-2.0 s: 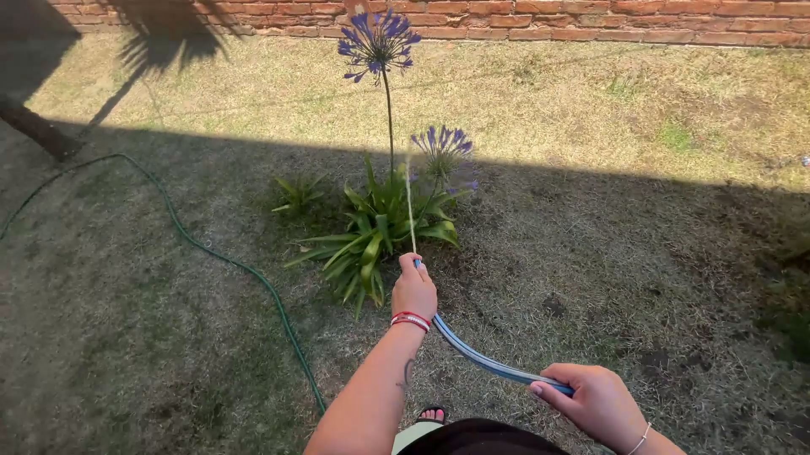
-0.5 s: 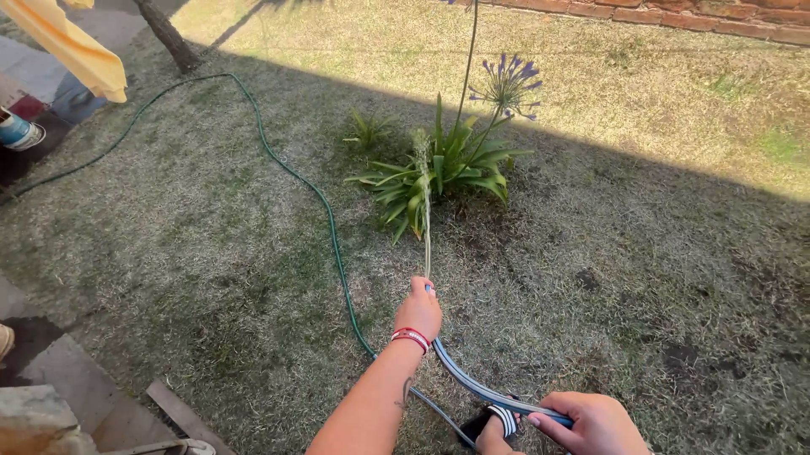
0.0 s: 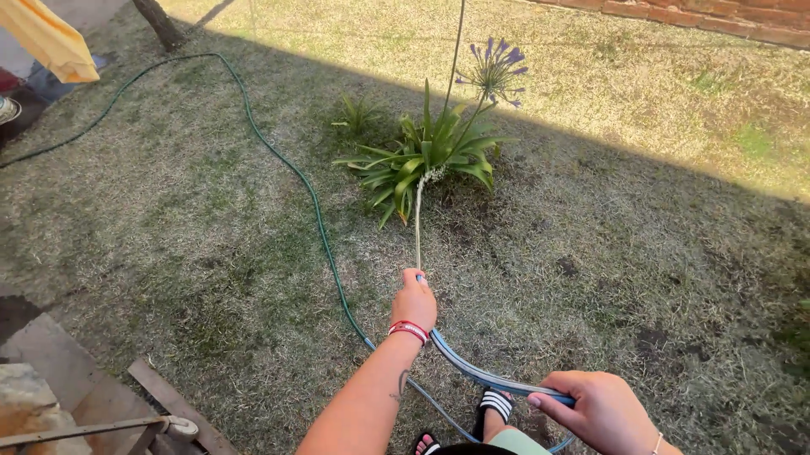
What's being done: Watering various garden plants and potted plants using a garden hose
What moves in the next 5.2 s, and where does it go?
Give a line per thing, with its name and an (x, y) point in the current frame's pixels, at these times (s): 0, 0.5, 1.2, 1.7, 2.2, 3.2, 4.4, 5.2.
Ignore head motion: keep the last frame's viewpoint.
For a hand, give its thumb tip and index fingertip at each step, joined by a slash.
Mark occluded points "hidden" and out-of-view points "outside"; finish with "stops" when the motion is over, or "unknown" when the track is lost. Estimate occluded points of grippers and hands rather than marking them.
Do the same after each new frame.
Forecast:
blue and green garden hose: (471, 370) (505, 319) (526, 298) (513, 288) (501, 288) (511, 285) (535, 289) (531, 301)
left hand: (421, 281)/(424, 278) (438, 249)/(437, 251) (465, 224)/(466, 227) (440, 220)/(439, 223) (424, 225)/(423, 227) (436, 203)/(434, 199) (472, 194)/(470, 191) (462, 234)/(463, 229)
right hand: (532, 400)/(549, 408) (568, 327)/(579, 338) (588, 307)/(604, 320) (574, 293)/(588, 306) (560, 291)/(577, 302) (572, 294)/(588, 305) (591, 309)/(603, 320) (593, 312)/(604, 324)

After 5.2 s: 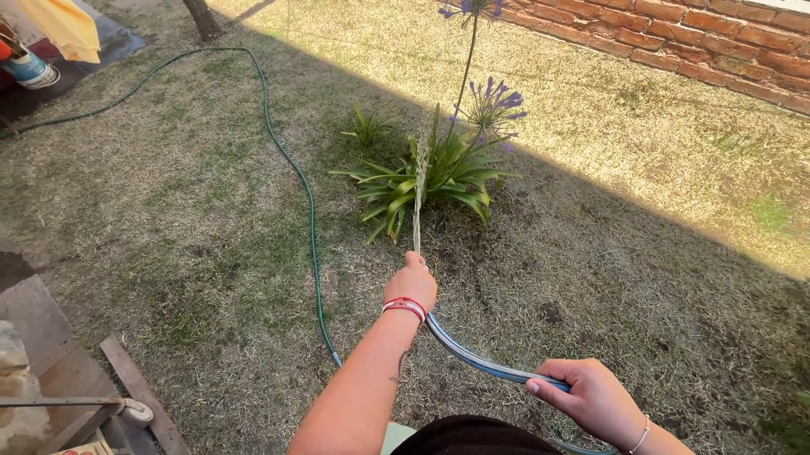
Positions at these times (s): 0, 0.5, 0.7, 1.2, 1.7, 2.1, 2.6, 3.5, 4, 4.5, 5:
blue and green garden hose: (471, 359) (472, 359) (474, 360) (474, 358) (466, 364) (465, 364) (467, 354) (466, 347) (465, 344) (449, 345) (435, 345)
left hand: (417, 274)/(420, 269) (422, 268)/(421, 264) (423, 268)/(424, 271) (425, 270)/(428, 273) (421, 287)/(419, 285) (420, 281)/(422, 285) (416, 265)/(416, 267) (417, 251)/(418, 254) (413, 255)/(414, 260) (389, 261)/(391, 267) (376, 259)/(376, 264)
right hand: (528, 384)/(539, 398) (526, 384)/(538, 399) (529, 385)/(539, 399) (532, 386)/(541, 400) (525, 387)/(536, 403) (525, 390)/(534, 403) (525, 381)/(536, 395) (523, 372)/(534, 388) (523, 370)/(533, 385) (507, 366)/(522, 380) (494, 363)/(507, 375)

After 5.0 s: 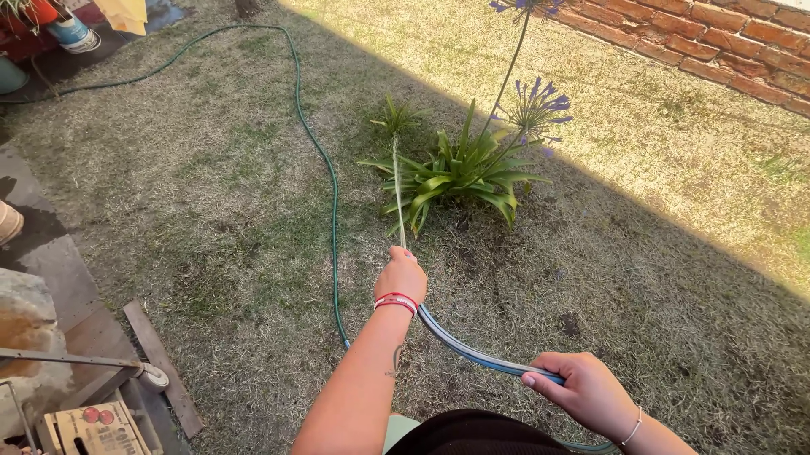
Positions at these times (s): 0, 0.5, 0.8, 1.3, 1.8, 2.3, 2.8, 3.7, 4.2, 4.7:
blue and green garden hose: (463, 351) (466, 347) (471, 347) (471, 351) (467, 354) (475, 366) (474, 365) (499, 373) (581, 390) (607, 370)
left hand: (408, 257)/(408, 262) (411, 254)/(411, 257) (418, 250)/(418, 255) (417, 257)/(417, 261) (413, 258)/(412, 262) (430, 273)/(431, 279) (431, 281)/(430, 287) (467, 287)/(468, 291) (577, 283)/(573, 287) (629, 268)/(624, 272)
right hand: (525, 378)/(537, 391) (526, 376)/(541, 392) (531, 378)/(545, 395) (532, 381)/(543, 396) (528, 384)/(540, 398) (536, 393)/(551, 408) (536, 392)/(548, 406) (558, 406)/(577, 422) (638, 450)/outside (650, 436)/(648, 453)

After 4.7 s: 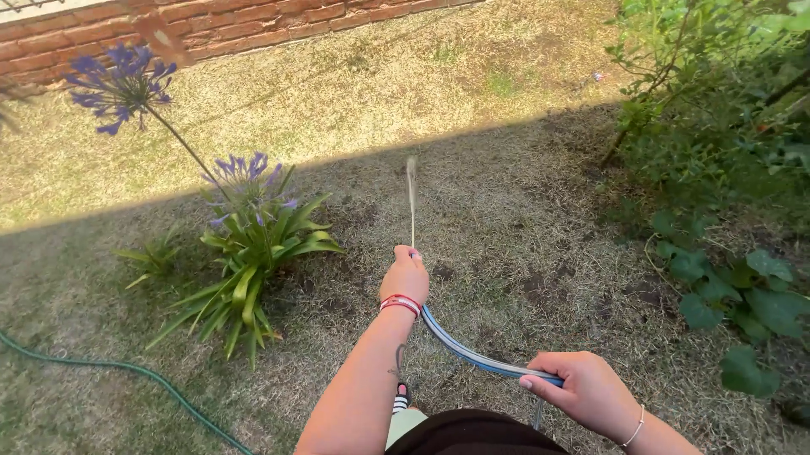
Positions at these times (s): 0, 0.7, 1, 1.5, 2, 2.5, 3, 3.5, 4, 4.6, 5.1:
blue and green garden hose: (466, 354) (434, 351) (442, 347) (445, 338) (448, 365) (472, 402) (500, 423) outside outside outside outside
left hand: (413, 257)/(414, 259) (424, 266)/(423, 269) (433, 259)/(440, 259) (437, 237)/(447, 234) (471, 275)/(477, 280) (514, 321)/(518, 328) (555, 337)/(557, 343) (645, 400)/(643, 404) outside outside outside
right hand: (522, 382)/(532, 391) (473, 390)/(483, 403) (471, 391)/(479, 407) (475, 388)/(480, 411) (471, 416)/(482, 448) outside outside outside outside outside outside

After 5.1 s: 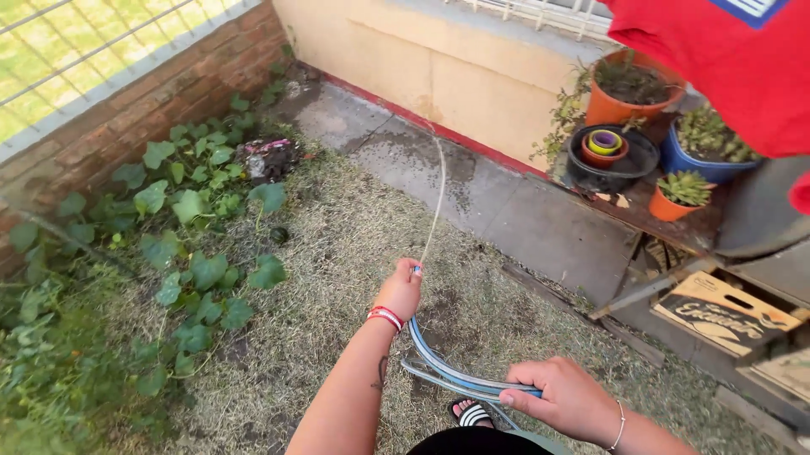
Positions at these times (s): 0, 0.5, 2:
blue and green garden hose: (445, 372) (491, 374) (509, 260)
left hand: (416, 272)/(420, 273) (481, 275)/(486, 274) (501, 142)/(505, 140)
right hand: (499, 397)/(530, 403) (543, 425)/(561, 444) (803, 123)/outside

